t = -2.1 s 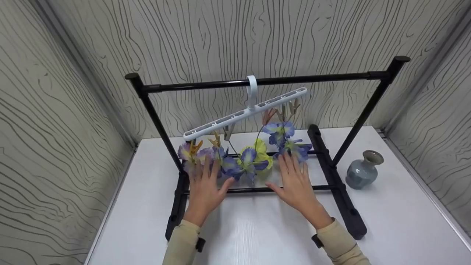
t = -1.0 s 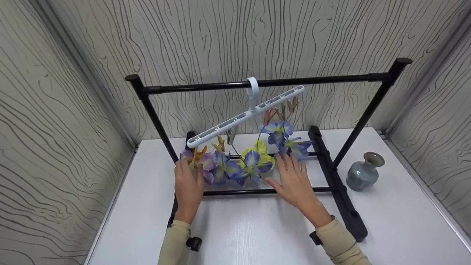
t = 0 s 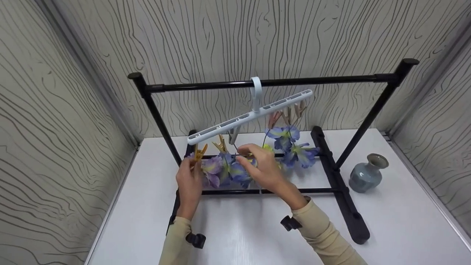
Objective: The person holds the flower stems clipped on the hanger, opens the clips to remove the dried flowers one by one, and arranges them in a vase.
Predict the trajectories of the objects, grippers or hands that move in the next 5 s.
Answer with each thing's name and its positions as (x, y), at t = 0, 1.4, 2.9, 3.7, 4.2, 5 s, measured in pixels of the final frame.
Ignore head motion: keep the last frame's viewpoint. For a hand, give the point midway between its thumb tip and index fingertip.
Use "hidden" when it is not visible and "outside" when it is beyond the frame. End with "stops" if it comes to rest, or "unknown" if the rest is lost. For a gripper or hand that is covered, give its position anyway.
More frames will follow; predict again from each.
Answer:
purple iris flower: (210, 169) (210, 189) (214, 208) (212, 218) (175, 195) (182, 165)
left hand: (205, 168) (205, 169) (210, 176) (222, 179) (222, 182) (220, 178)
right hand: (242, 162) (208, 147) (204, 148) (221, 166) (239, 176) (252, 180)

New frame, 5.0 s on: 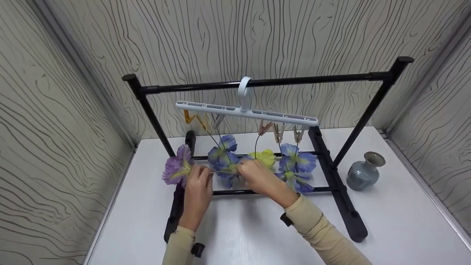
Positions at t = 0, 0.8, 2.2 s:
purple iris flower: (179, 166) (183, 152) (320, 67)
left hand: (218, 179) (211, 175) (207, 170)
right hand: (250, 180) (245, 190) (317, 149)

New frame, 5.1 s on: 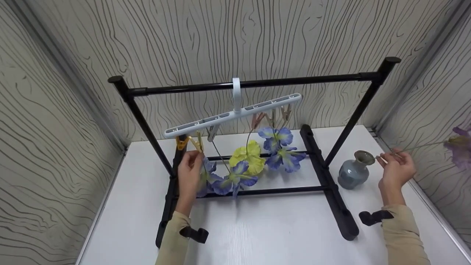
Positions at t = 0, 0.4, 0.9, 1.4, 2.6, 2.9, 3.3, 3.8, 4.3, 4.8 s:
purple iris flower: (458, 147) (435, 125) (427, 128) (423, 133) (396, 146) stops
blue iris flower: (207, 177) (206, 182) (207, 188) (206, 191) (207, 196) (209, 196) (209, 198) (211, 200) (218, 202) (219, 206)
left hand: (208, 160) (207, 161) (208, 164) (208, 165) (209, 166) (210, 166) (211, 167) (211, 169) (212, 168) (214, 168)
right hand: (393, 156) (386, 150) (384, 150) (384, 151) (372, 163) (333, 166) (289, 155) (248, 143) (221, 141) (204, 141)

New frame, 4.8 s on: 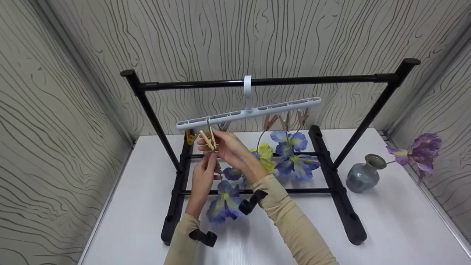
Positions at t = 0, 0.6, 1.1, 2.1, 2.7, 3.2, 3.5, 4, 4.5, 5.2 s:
blue iris flower: (225, 203) (222, 205) (223, 205) (223, 216) (222, 219) (223, 224) (222, 226) (216, 225) (227, 229) (234, 194)
left hand: (222, 165) (220, 167) (224, 171) (226, 176) (226, 175) (231, 177) (235, 178) (235, 180) (231, 182) (212, 161)
right hand: (213, 138) (208, 136) (209, 135) (214, 132) (227, 134) (230, 140) (233, 148) (238, 154) (249, 157) (269, 155)

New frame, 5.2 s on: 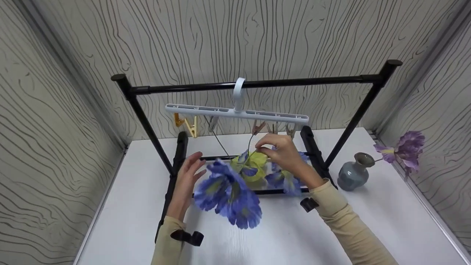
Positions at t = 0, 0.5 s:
blue iris flower: (229, 195) (305, 106)
left hand: (206, 164) (210, 148)
right hand: (262, 155) (299, 146)

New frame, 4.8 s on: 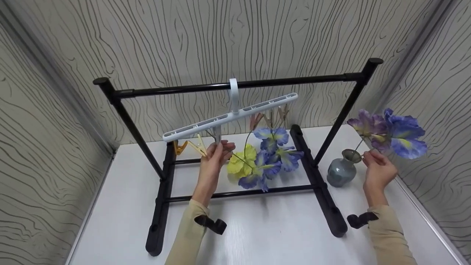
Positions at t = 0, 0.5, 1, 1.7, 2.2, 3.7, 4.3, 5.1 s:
blue iris flower: (403, 135) (393, 142) stops
blue iris flower: (259, 172) (253, 174) (249, 178) (247, 189) (244, 191) (245, 208) (245, 217) (239, 220)
left hand: (230, 150) (232, 154) (232, 158) (232, 163) (231, 165) (234, 175) (236, 183) (238, 180)
right hand: (371, 157) (347, 152) (304, 136) (245, 136) (228, 134) (220, 133) (220, 131) (227, 132)

